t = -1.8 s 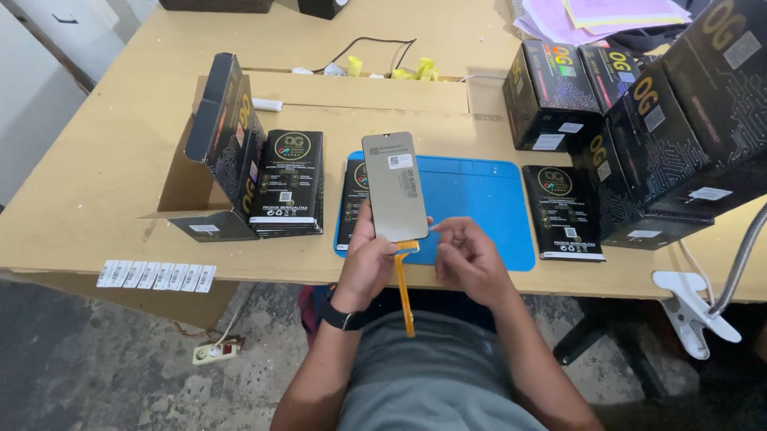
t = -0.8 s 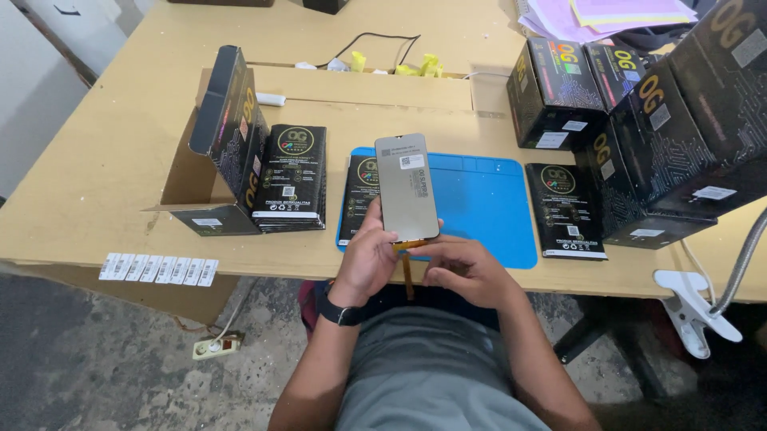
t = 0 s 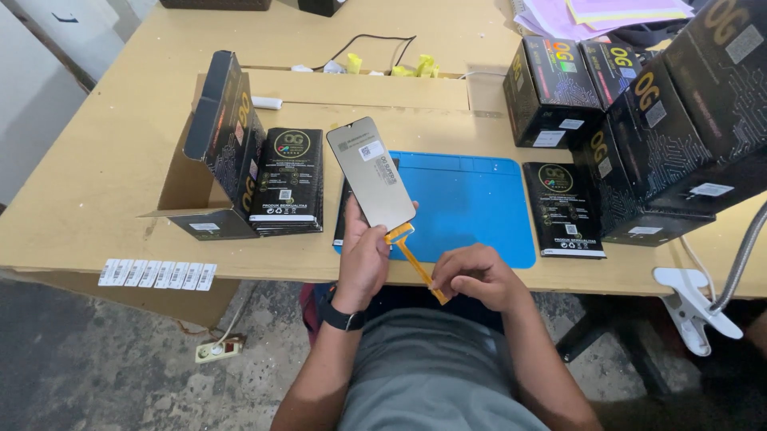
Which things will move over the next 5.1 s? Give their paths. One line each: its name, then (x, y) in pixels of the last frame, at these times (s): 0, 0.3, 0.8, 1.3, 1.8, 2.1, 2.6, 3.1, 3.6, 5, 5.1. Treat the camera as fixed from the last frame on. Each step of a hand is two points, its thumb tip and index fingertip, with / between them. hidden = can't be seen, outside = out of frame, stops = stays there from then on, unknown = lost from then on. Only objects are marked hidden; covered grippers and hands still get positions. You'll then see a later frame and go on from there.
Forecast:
phone display panel with orange flex cable: (372, 175) (383, 178) (376, 177) (392, 183) (417, 189) (426, 193) (426, 193) (426, 193) (426, 196) (427, 202) (427, 202)
left hand: (388, 228)/(368, 177) (394, 230)/(380, 183) (392, 230)/(370, 183) (413, 266)/(389, 195) (417, 241)/(407, 192) (427, 247)/(414, 191) (428, 248)/(418, 194) (425, 252)/(419, 197) (419, 242)/(418, 195) (428, 252)/(424, 204) (429, 252)/(424, 205)
right hand: (448, 279)/(431, 285) (448, 279)/(431, 277) (460, 276)/(444, 273) (453, 276)/(450, 257) (432, 273)/(427, 250) (434, 268)/(430, 244) (435, 266)/(430, 242) (446, 264)/(468, 212) (418, 266)/(458, 195) stops

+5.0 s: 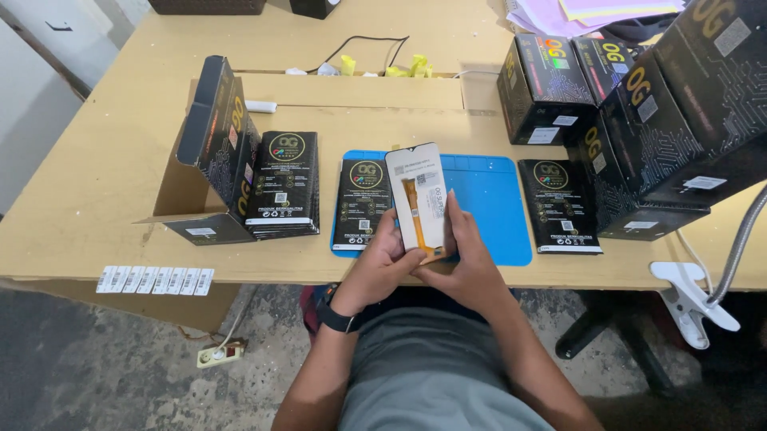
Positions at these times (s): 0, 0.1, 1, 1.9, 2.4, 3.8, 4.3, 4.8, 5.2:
phone display panel with orange flex cable: (421, 202) (420, 202) (422, 205) (433, 224) (449, 248) (451, 261) (451, 261) (445, 228) (480, 226)
left hand: (423, 252)/(417, 205) (423, 252)/(417, 205) (430, 253)/(416, 198) (420, 265)/(423, 194) (406, 284)/(436, 214) (404, 281)/(442, 226) (404, 286)/(447, 229) (417, 269)/(424, 207) (477, 283)/(474, 217)
right hand: (412, 269)/(453, 191) (414, 269)/(452, 192) (418, 268)/(459, 196) (452, 252)/(449, 249) (499, 230)/(500, 227) (517, 234)/(500, 230) (513, 228)/(488, 211) (486, 232)/(497, 190) (484, 228)/(516, 182)

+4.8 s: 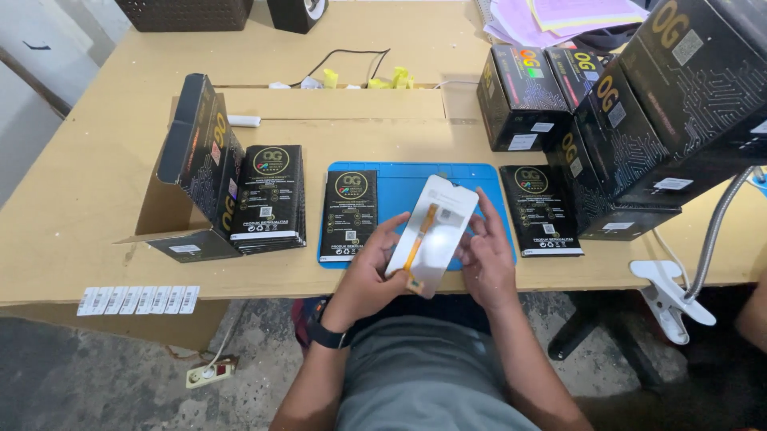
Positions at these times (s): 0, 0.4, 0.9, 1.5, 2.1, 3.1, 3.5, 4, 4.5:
phone display panel with orange flex cable: (431, 236) (465, 232) (482, 230) (452, 268) (442, 280) (472, 241) (445, 227) (428, 223) (433, 229)
left hand: (405, 277)/(410, 216) (464, 288)/(458, 224) (470, 292)/(474, 264) (455, 298)/(458, 290) (410, 259)/(411, 245) (439, 276)/(451, 276) (394, 247)/(399, 245) (382, 256)/(383, 246) (391, 264)/(392, 257)
right hand: (472, 238)/(481, 197) (470, 234)/(499, 188) (482, 237)/(486, 190) (452, 279)/(446, 206) (440, 291)/(430, 216) (465, 239)/(481, 213) (512, 234)/(493, 190) (495, 226)/(493, 216) (493, 231)/(494, 226)

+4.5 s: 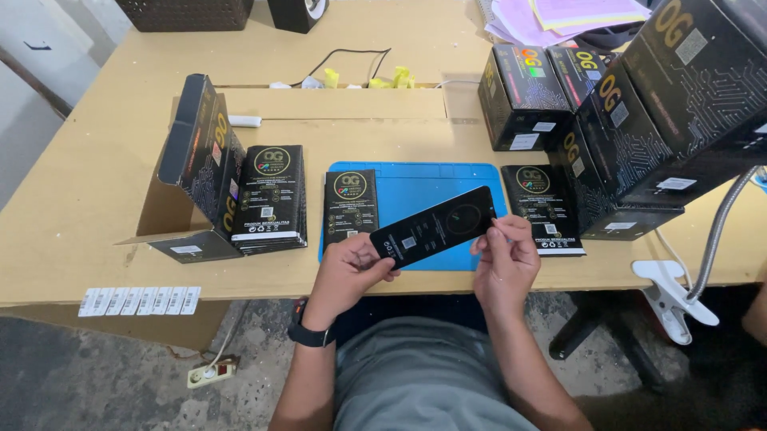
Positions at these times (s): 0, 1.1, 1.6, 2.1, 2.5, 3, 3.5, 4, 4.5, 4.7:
phone display panel with orange flex cable: (433, 227) (405, 196) (395, 193) (391, 196) (393, 199) (396, 200) stops
clear printed protective film: (433, 227) (402, 235) (394, 244) (394, 249) (395, 249) (399, 242) stops
left hand: (391, 263)/(392, 256) (357, 238)/(351, 217) (345, 232)/(329, 208) (342, 235)/(324, 204) (340, 235)/(324, 204) (345, 236)/(330, 203) (344, 237)/(330, 206) (351, 236)/(338, 206) stops
right hand: (493, 229)/(494, 224) (449, 257)/(448, 255) (453, 252)/(451, 253) (459, 241)/(456, 245) (457, 242)/(453, 244) (467, 239)/(462, 241) stops

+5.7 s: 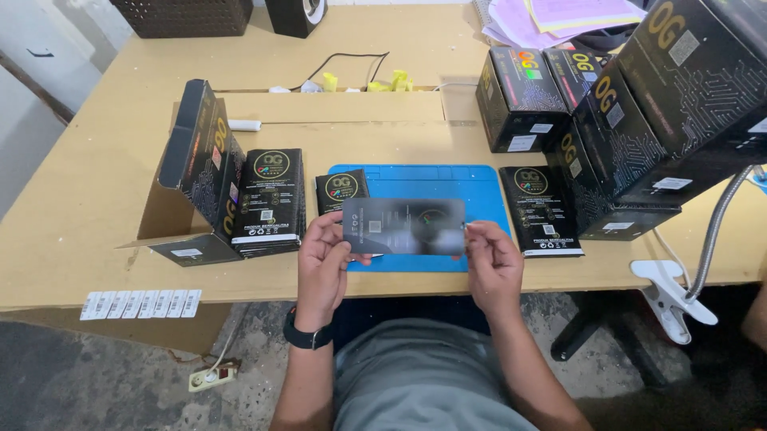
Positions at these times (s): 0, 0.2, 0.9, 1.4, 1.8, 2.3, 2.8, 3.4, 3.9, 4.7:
phone display panel with orange flex cable: (403, 226) (402, 229) (401, 240) (405, 243) (410, 254) (415, 257) (419, 259) (421, 259) (422, 266) (414, 242)
clear printed protective film: (403, 227) (402, 229) (401, 240) (405, 243) (409, 253) (414, 250) (419, 243) (422, 242) (422, 252) (415, 241)
left hand: (349, 244)/(343, 213) (346, 246)/(341, 218) (349, 255)/(356, 222) (352, 248)/(362, 223) (351, 247)/(359, 231) (355, 238)/(366, 230) (357, 240)/(365, 230) (363, 241)/(373, 233) (372, 246)/(380, 245) (364, 234)/(375, 242)
right hand: (472, 239)/(469, 229) (467, 241)/(464, 237) (465, 247)/(464, 250) (472, 250)/(471, 253) (476, 247)/(474, 251) (482, 242)/(481, 249) (488, 238)/(488, 244) (489, 238)/(486, 239) (490, 235)/(488, 237) (486, 241)/(485, 242)

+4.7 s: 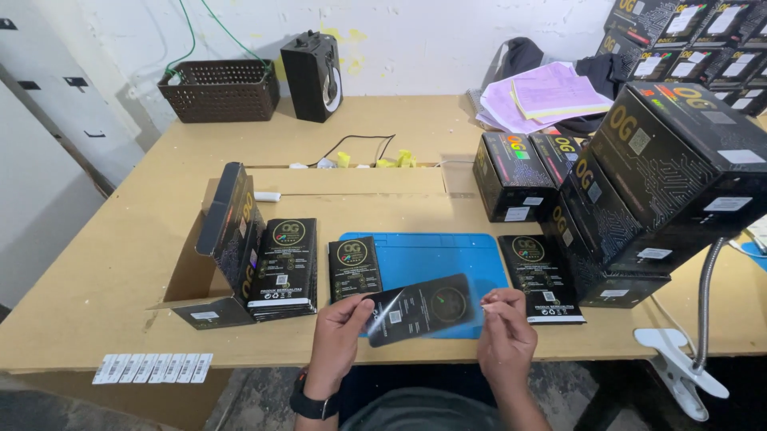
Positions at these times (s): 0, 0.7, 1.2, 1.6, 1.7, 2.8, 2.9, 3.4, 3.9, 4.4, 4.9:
phone display panel with orange flex cable: (418, 310) (409, 279) (422, 291) (418, 287) (418, 286) (451, 289) (453, 293) (442, 323) (430, 331) (449, 299) (396, 279)
clear printed protective film: (419, 309) (409, 279) (422, 291) (418, 287) (418, 286) (451, 289) (453, 293) (442, 323) (430, 331) (449, 299) hidden
left hand: (371, 301)/(382, 309) (377, 307)/(374, 297) (384, 317)/(381, 306) (381, 315)/(378, 304) (380, 313)/(377, 303) (428, 330)/(423, 296) (428, 331)/(424, 303) (414, 314)/(414, 289) (396, 298)/(408, 284) (439, 334)/(434, 295) (397, 313)/(406, 292)
right hand: (487, 309)/(485, 310) (416, 353)/(407, 306) (417, 349)/(411, 299) (458, 309)/(480, 263) (457, 309)/(482, 263) (457, 306)/(452, 303) (459, 304)/(451, 300) (454, 316)/(442, 316) (441, 329)/(427, 330) (454, 313)/(443, 317) (454, 336)/(438, 307)

